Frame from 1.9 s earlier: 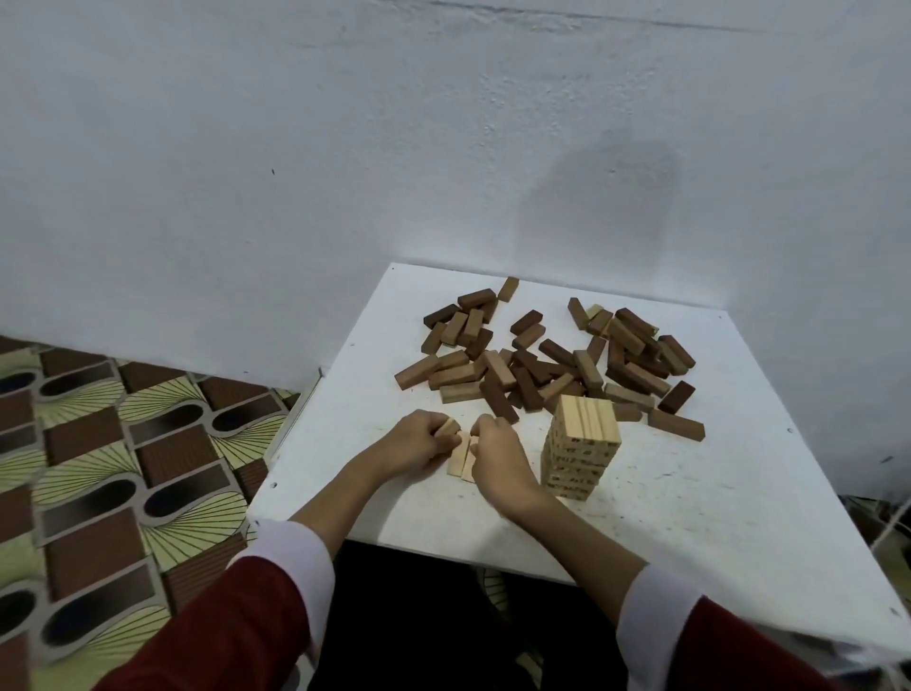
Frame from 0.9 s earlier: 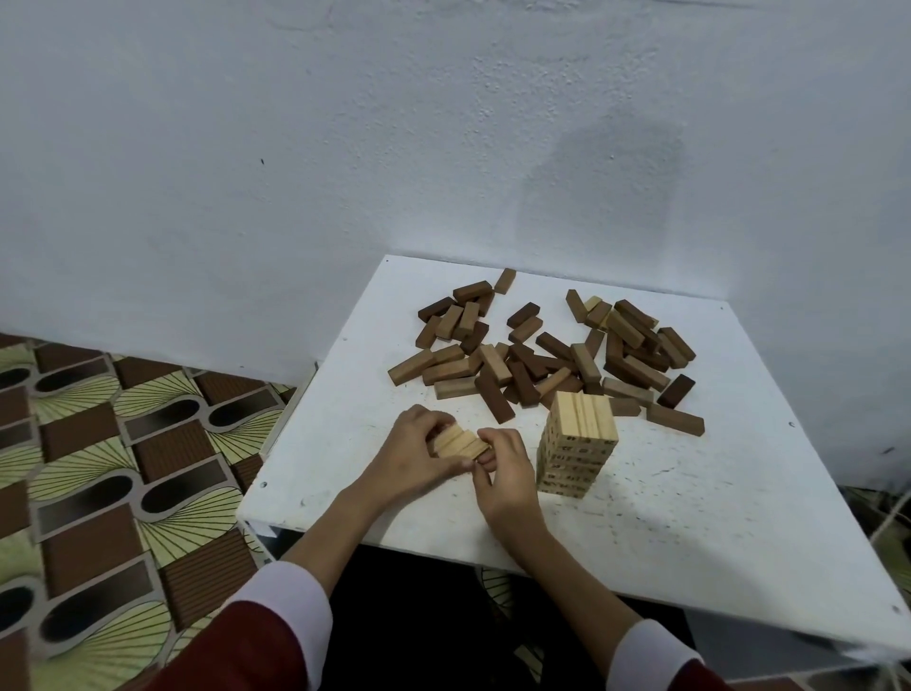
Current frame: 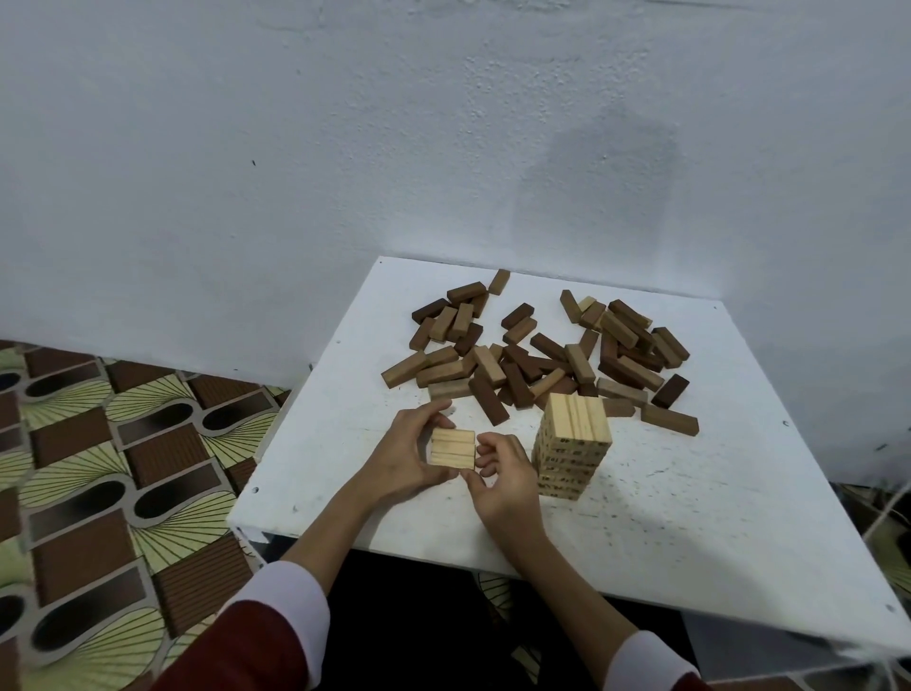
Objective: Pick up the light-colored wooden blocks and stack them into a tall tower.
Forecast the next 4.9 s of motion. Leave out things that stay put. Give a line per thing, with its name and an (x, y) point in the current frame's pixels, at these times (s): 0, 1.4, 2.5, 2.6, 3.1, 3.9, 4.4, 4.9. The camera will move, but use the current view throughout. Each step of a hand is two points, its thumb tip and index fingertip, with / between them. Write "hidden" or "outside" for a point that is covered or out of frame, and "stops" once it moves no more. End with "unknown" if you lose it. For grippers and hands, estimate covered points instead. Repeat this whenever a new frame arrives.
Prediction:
set of three light wooden blocks: (453, 449) (453, 448) (452, 448) (450, 445) (484, 357) (584, 406) stops
left hand: (455, 472)/(450, 403) (456, 473)/(451, 405) (457, 472)/(449, 407) (458, 468)/(447, 405) (489, 389)/(475, 310) (593, 435)/(589, 339) (595, 441)/(578, 342) (593, 442)/(576, 345)
right hand: (464, 471)/(474, 440) (464, 472)/(474, 435) (464, 471)/(473, 436) (464, 465)/(473, 424) (507, 376)/(505, 316) (590, 435)/(591, 357) (583, 443)/(588, 360) (579, 440)/(582, 361)

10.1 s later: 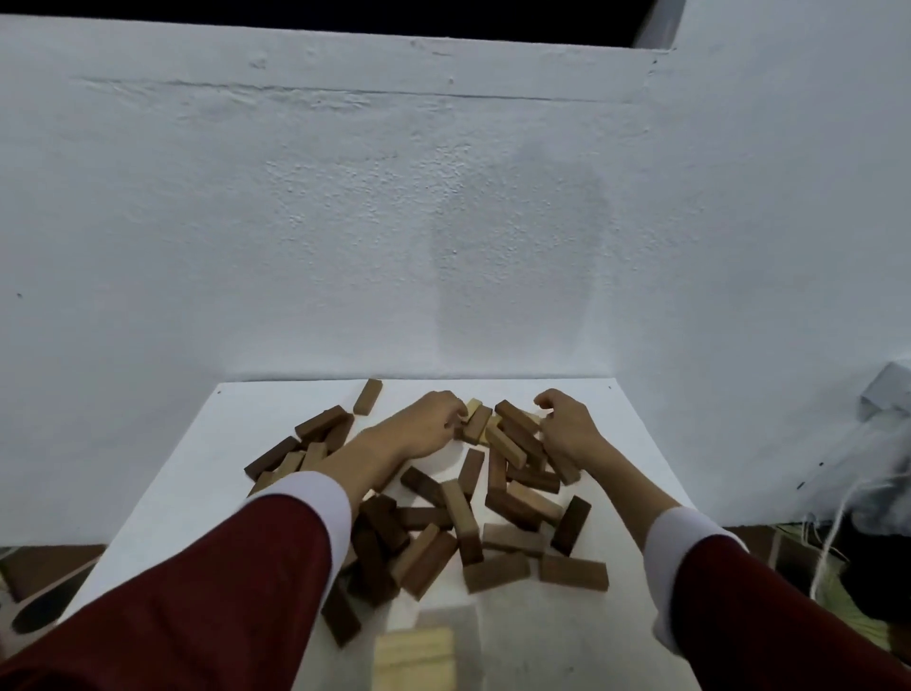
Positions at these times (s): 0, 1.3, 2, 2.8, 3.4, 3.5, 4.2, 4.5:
set of three light wooden blocks: hidden hidden hidden (404, 412) (180, 621) (201, 666) outside outside
left hand: (445, 422)/(462, 413) (453, 427)/(457, 410) (437, 377)/(436, 380) (398, 420)/(399, 409) (189, 636)/(198, 590) (206, 678)/(218, 637) (206, 689)/(251, 648) outside/(258, 655)
right hand: (550, 422)/(537, 401) (514, 404)/(508, 403) (524, 394)/(530, 404) (402, 426)/(417, 417) (186, 635)/(187, 556) (200, 687)/(219, 588) outside/(286, 673) outside/(286, 686)

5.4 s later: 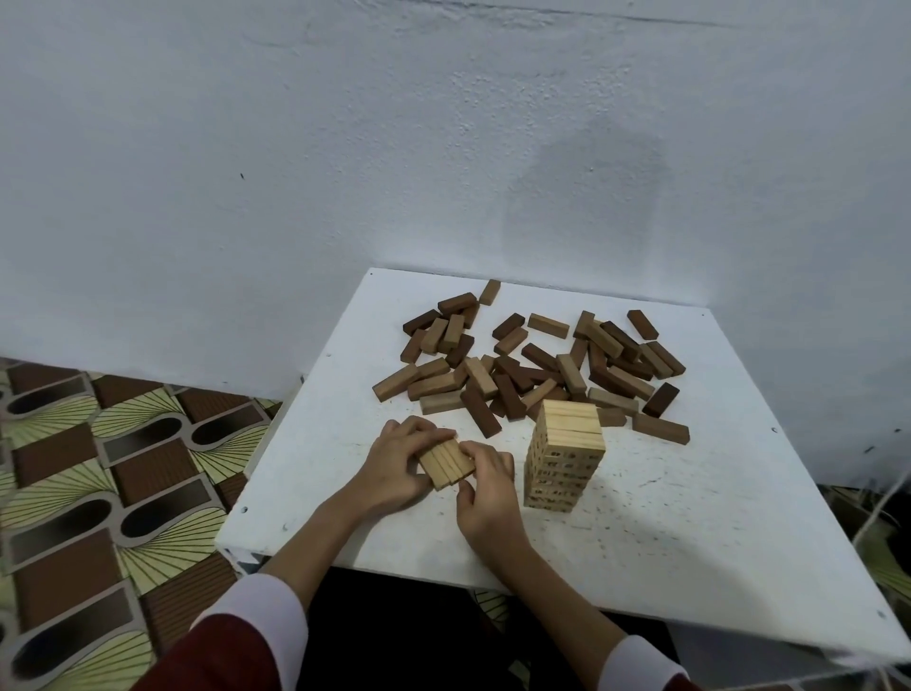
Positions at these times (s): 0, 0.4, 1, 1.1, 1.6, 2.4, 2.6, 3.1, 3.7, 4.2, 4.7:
set of three light wooden blocks: (447, 462) (449, 462) (442, 468) (443, 469) (443, 469) (441, 468) (433, 448) (506, 377) (575, 417) stops
left hand: (432, 477)/(456, 432) (431, 480)/(447, 424) (443, 492)/(451, 422) (443, 493)/(450, 420) (441, 491)/(447, 419) (440, 496)/(446, 424) (436, 475)/(438, 398) (503, 414)/(494, 321) (581, 443)/(574, 351) (581, 451)/(571, 355) (584, 449)/(569, 358)
right hand: (465, 487)/(459, 444) (453, 490)/(468, 434) (448, 491)/(463, 428) (448, 490)/(465, 428) (446, 488)/(460, 429) (449, 484)/(456, 424) (451, 467)/(441, 404) (511, 396)/(509, 313) (588, 437)/(590, 357) (585, 453)/(595, 363) (583, 449)/(587, 365)

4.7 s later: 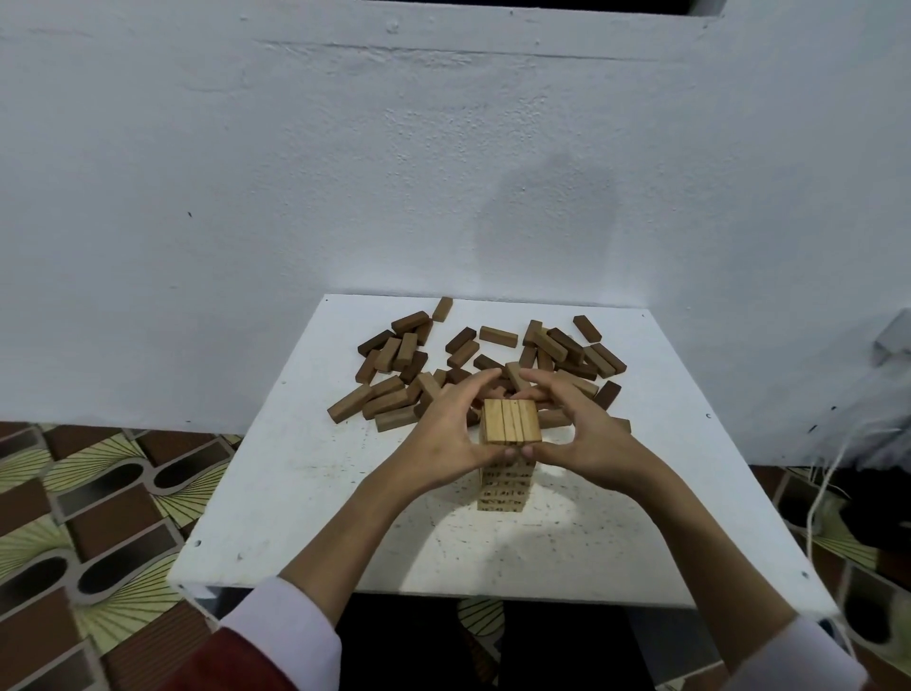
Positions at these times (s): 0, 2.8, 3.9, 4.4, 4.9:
left hand: (519, 448)/(502, 364) (491, 426)/(494, 388) (471, 362)/(487, 359) (494, 373)/(496, 367) (527, 341)/(550, 321)
right hand: (519, 448)/(517, 369) (568, 410)/(527, 386) (549, 383)/(525, 379) (589, 372)/(577, 372) (580, 352)/(571, 333)

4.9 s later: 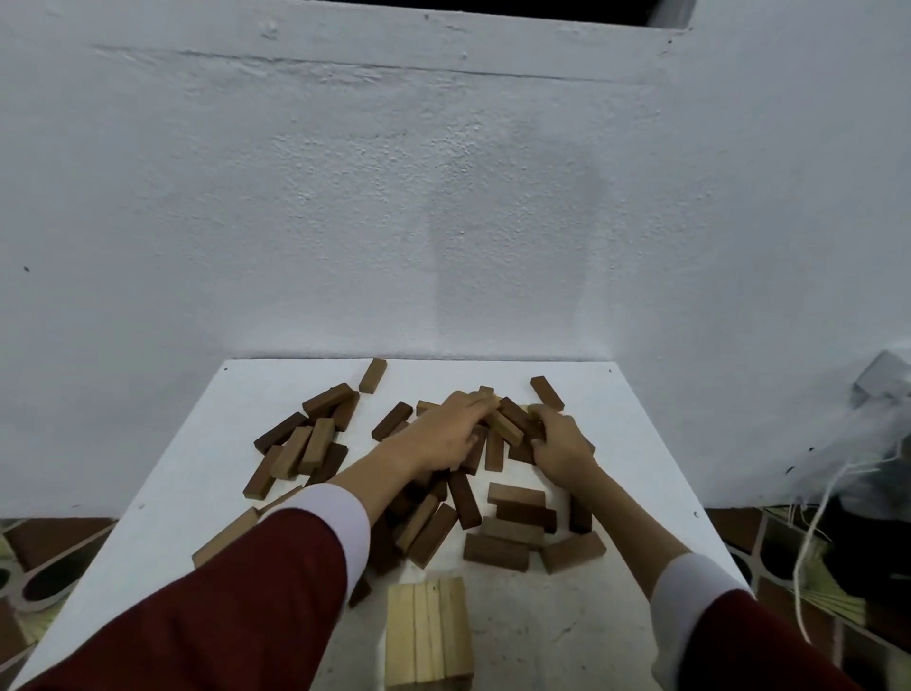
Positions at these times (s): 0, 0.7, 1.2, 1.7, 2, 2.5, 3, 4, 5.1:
set of three light wooden blocks: hidden hidden (507, 416) (514, 417) (509, 381) (492, 355) (305, 439) (284, 651) (287, 665)
left hand: (472, 428)/(500, 398) (482, 410)/(493, 406) (478, 412)/(491, 409) (488, 418)/(497, 382) (497, 397)/(505, 346) (481, 379)/(488, 289) (315, 481)/(278, 336) (280, 686)/(276, 595) outside/(269, 605)
right hand: (539, 435)/(527, 407) (515, 408)/(523, 402) (504, 416)/(524, 406) (516, 424)/(524, 416) (505, 381)/(517, 392) (483, 348)/(493, 354) (335, 383)/(341, 416) (310, 642)/(314, 607) (330, 688)/(318, 606)

